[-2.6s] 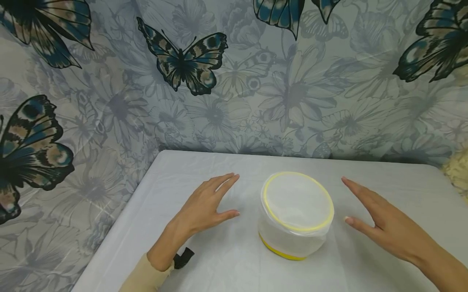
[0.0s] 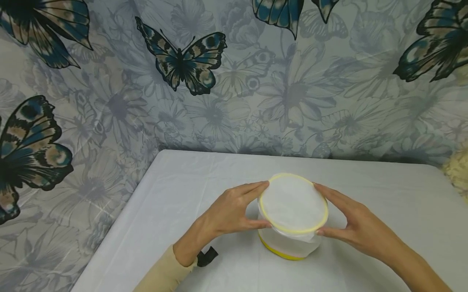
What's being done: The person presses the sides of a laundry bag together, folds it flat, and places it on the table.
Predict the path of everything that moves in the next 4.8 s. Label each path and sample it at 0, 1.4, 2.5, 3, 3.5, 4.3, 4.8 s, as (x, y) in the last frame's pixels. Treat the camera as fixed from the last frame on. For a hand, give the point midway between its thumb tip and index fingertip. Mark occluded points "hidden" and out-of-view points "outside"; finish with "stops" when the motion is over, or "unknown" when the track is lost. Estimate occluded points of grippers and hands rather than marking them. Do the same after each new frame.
white mesh laundry bag with yellow rims: (292, 213) (291, 217) (290, 219) (290, 221) (288, 223) stops
left hand: (276, 206) (277, 209) (276, 208) (277, 209) (277, 213) stops
right hand: (322, 210) (321, 214) (316, 217) (317, 219) (315, 221) (314, 224) (312, 229)

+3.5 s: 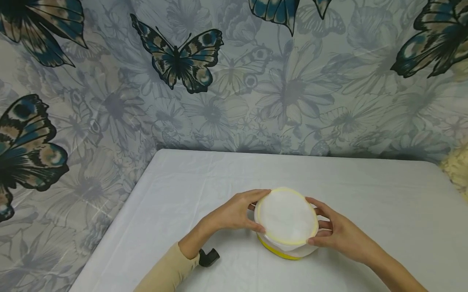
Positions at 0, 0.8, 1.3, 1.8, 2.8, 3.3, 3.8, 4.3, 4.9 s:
left hand: (275, 211) (274, 211) (275, 214) (276, 215) (282, 221) (285, 224) (286, 226) stops
right hand: (313, 218) (313, 222) (311, 227) (312, 229) (306, 225) (296, 230) (294, 231) stops

